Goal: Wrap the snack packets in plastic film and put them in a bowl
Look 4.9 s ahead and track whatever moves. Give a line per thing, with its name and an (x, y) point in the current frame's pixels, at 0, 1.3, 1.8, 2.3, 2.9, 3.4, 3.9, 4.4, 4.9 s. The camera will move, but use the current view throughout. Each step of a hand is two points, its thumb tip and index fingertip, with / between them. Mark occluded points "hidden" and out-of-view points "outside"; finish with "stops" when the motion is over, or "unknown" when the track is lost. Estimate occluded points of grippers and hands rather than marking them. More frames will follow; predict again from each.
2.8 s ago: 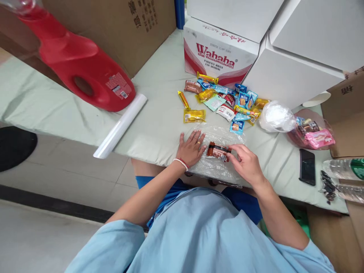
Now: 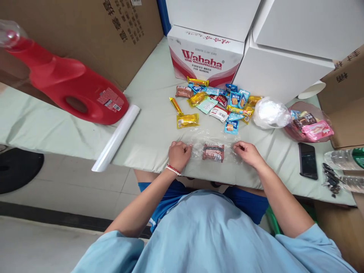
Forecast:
clear plastic film sheet: (212, 148) (218, 150) (217, 152) (213, 155) (213, 156) (214, 157) (219, 158) (222, 162) (214, 156)
left hand: (191, 144)/(187, 154) (213, 155)/(216, 151) (216, 159)/(217, 159) (207, 163)/(213, 163) (195, 147)/(196, 142) (202, 155)/(197, 155) (214, 153)/(217, 154) (218, 166)/(222, 156) (219, 170)/(222, 164)
right hand: (234, 146)/(233, 149) (222, 138)/(219, 132) (217, 138)/(218, 138) (214, 161)/(205, 156) (214, 163)/(203, 158) (207, 163)/(207, 165) (217, 173)/(207, 172) (230, 169)/(229, 163) (220, 150)/(223, 155)

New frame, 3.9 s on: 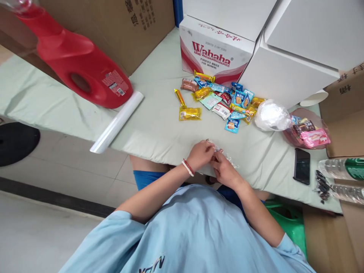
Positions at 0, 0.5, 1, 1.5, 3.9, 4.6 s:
dark brown snack packet: (214, 153) (215, 153) (211, 150) (210, 151) (303, 129) (303, 129)
clear plastic film sheet: (217, 153) (220, 158) (212, 151) (210, 151) (303, 129) (303, 129)
left hand: (213, 148)/(216, 149) (215, 162)/(220, 152) (216, 166)/(220, 160) (210, 154)/(207, 149) (186, 151)/(188, 146) (188, 152)/(190, 149)
right hand: (213, 167)/(204, 165) (226, 165)/(226, 160) (219, 146)/(222, 151) (213, 146)/(214, 150) (329, 123)/(329, 119) (276, 146)/(280, 144)

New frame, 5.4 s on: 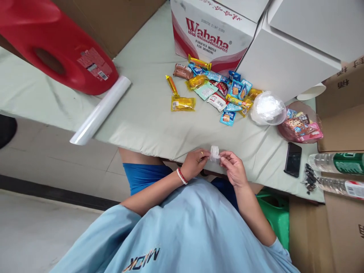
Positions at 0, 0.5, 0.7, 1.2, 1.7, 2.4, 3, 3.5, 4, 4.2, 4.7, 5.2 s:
clear plastic film sheet: (214, 154) (217, 152) (216, 154) (207, 154) (214, 159) (211, 154) (218, 151) (219, 154) (218, 156) (219, 152) (222, 152) (220, 156)
left hand: (208, 158)/(213, 158) (212, 154)/(208, 154) (205, 148)/(200, 151) (204, 144)/(199, 150) (203, 145)/(197, 150) (198, 139)/(193, 144) (196, 136)/(193, 134) (199, 148)/(195, 136) (200, 150)/(202, 150) (205, 150)/(206, 145) (205, 136)/(202, 132) (204, 142)/(200, 129)
right hand: (221, 157)/(220, 155) (224, 155)/(224, 155) (230, 156)/(231, 156) (212, 165)/(212, 164) (229, 157)/(230, 158) (228, 150)/(229, 150) (243, 149)/(245, 151) (245, 153)/(247, 152) (221, 142)/(220, 136) (230, 139)/(226, 139) (223, 182)/(216, 178) (245, 167)/(240, 159)

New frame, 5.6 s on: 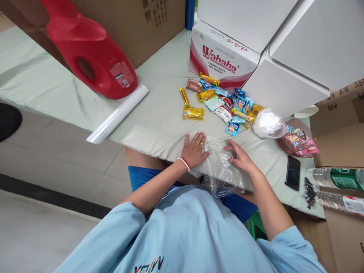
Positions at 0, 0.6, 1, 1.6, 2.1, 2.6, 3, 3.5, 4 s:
clear plastic film sheet: (222, 165) (223, 164) (217, 164) (233, 160) (236, 161) (232, 157) (230, 156) (220, 156) (221, 154)
right hand: (228, 157)/(227, 140) (247, 152)/(248, 146) (221, 157)/(220, 154) (255, 147)/(257, 145) (249, 153)/(252, 146) (253, 155)/(258, 151) (261, 153)/(262, 149) (243, 173)/(237, 173) (194, 161)/(189, 152)

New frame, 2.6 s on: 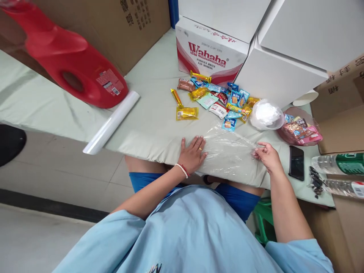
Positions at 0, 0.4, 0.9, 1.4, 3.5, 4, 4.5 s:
clear plastic film sheet: (230, 153) (229, 152) (218, 153) (218, 151) (209, 148) stops
left hand: (207, 152)/(207, 140) (202, 150)/(201, 138) (192, 153)/(190, 140) (199, 146)/(202, 140) (197, 142)/(195, 129) stops
right hand: (252, 148)/(257, 144) (259, 146)/(260, 142) (243, 168)/(237, 169) (192, 161)/(186, 152) unknown

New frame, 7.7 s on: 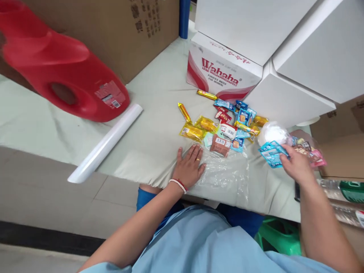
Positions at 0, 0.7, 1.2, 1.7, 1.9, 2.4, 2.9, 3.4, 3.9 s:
light blue snack packet: (243, 124) (271, 165) (229, 183) (227, 180) (212, 177) (211, 175) (211, 175) stops
left hand: (205, 164)/(204, 150) (209, 167)/(205, 150) (204, 168)/(201, 152) (202, 173)/(200, 156) stops

